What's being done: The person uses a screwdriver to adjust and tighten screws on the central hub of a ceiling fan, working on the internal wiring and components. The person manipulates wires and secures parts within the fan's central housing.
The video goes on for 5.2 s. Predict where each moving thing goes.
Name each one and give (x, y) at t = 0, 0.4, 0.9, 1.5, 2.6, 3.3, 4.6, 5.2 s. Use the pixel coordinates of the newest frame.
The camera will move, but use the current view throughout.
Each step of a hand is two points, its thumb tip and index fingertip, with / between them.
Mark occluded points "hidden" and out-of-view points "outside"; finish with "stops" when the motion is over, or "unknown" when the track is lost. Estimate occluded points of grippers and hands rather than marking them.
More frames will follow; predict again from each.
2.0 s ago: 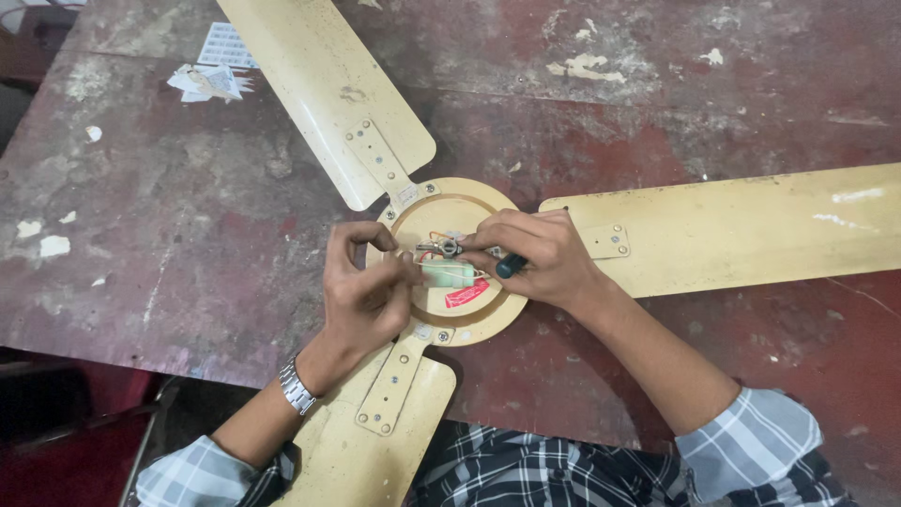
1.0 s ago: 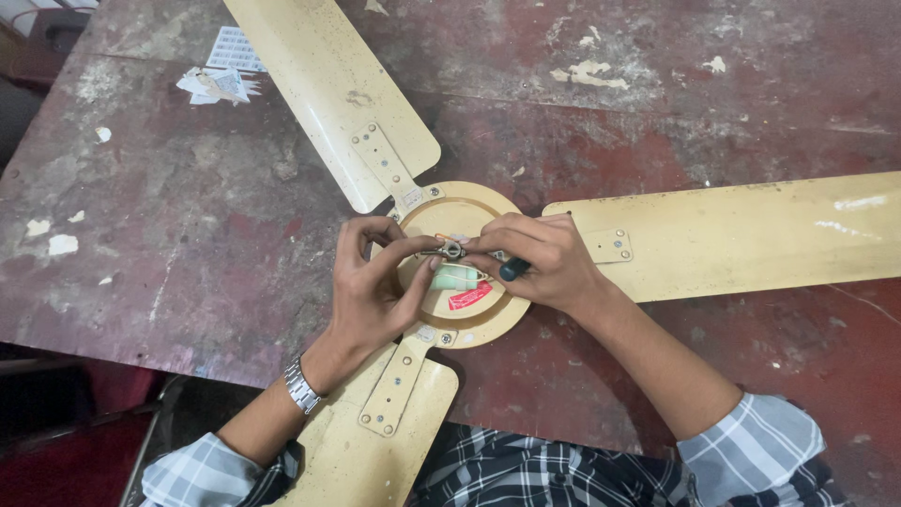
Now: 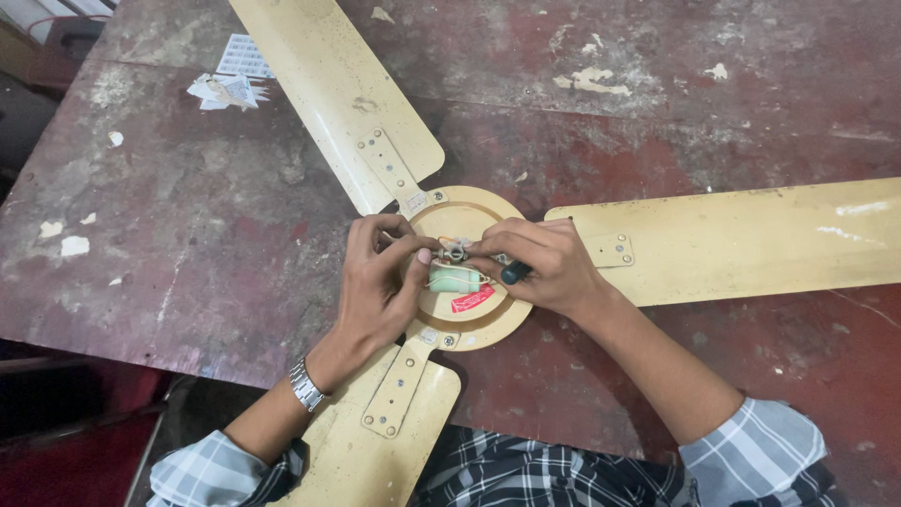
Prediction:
left hand: (426, 258)/(431, 246) (415, 263)/(424, 238) (413, 272)/(424, 238) stops

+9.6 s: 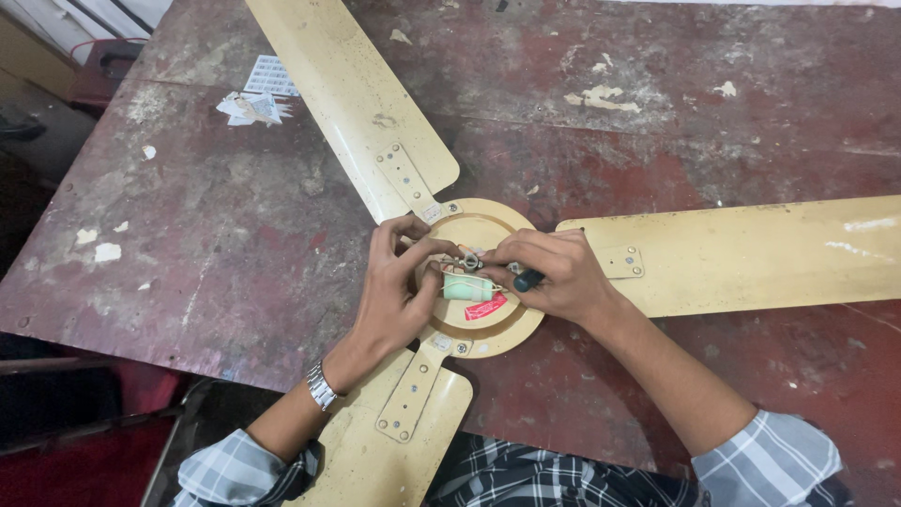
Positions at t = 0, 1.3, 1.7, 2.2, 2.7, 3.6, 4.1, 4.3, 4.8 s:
left hand: (431, 271)/(450, 253) (431, 274)/(443, 258) (431, 272)/(444, 256) (431, 276)/(430, 279) (436, 280)/(433, 288) (428, 276)/(438, 261) (436, 273)/(423, 284) (427, 279)/(435, 272) (425, 277)/(435, 253)

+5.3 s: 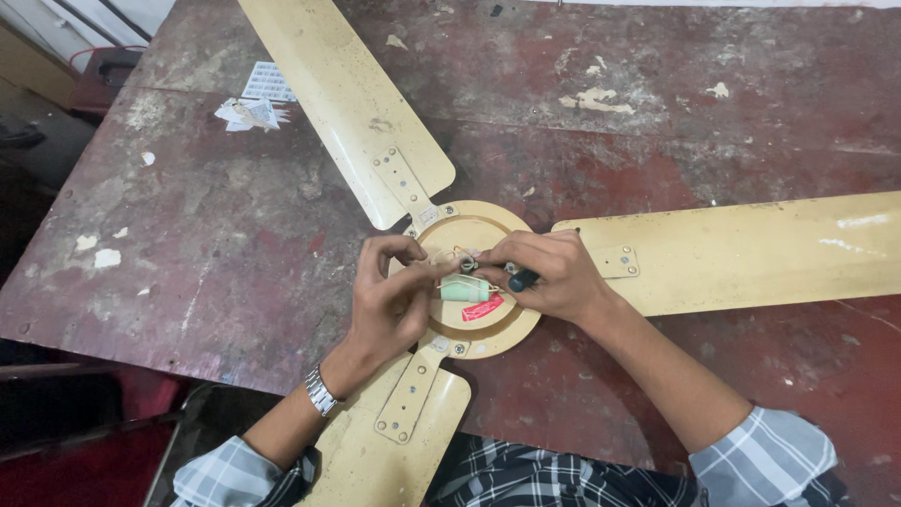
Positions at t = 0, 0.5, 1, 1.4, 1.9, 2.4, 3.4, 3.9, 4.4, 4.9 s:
left hand: (422, 290)/(447, 268) (425, 266)/(439, 244) (432, 280)/(445, 290) (430, 273)/(445, 254) (445, 279)/(443, 258) (427, 268)/(439, 253) (427, 276)/(441, 260) (429, 274)/(439, 249) (427, 273)/(428, 246) (425, 274)/(436, 253)

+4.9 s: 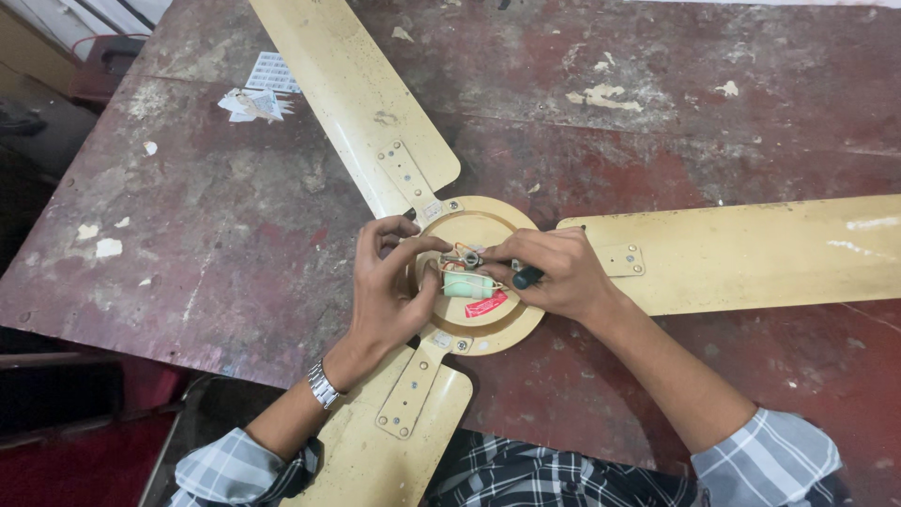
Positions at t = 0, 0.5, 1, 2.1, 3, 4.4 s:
left hand: (429, 271)/(440, 249) (429, 271)/(434, 253) (430, 272)/(432, 251) (419, 273)/(431, 253) (420, 287)/(437, 272) (434, 280)/(437, 257)

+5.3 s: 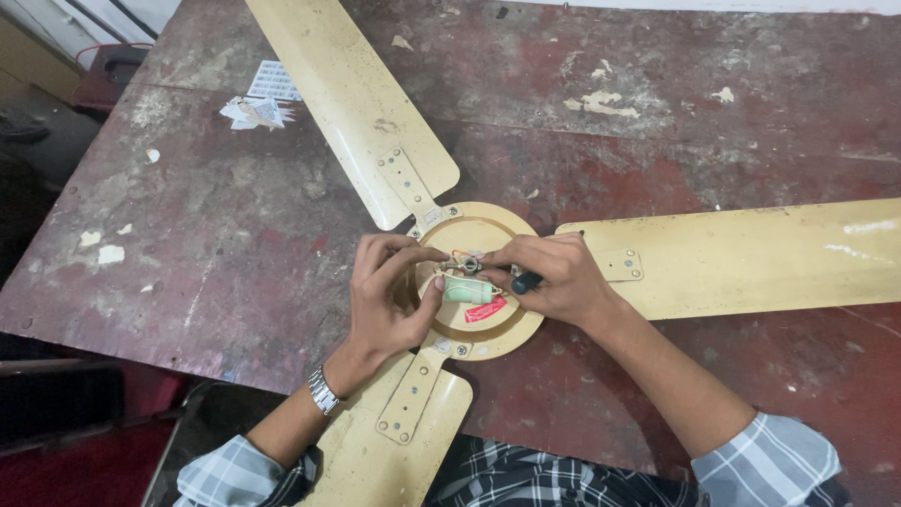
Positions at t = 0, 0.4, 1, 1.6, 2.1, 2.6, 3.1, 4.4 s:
left hand: (438, 285)/(438, 259) (439, 272)/(439, 258) (438, 272)/(431, 251) (436, 273)/(432, 245) (441, 271)/(439, 258) (439, 261)/(434, 258) stops

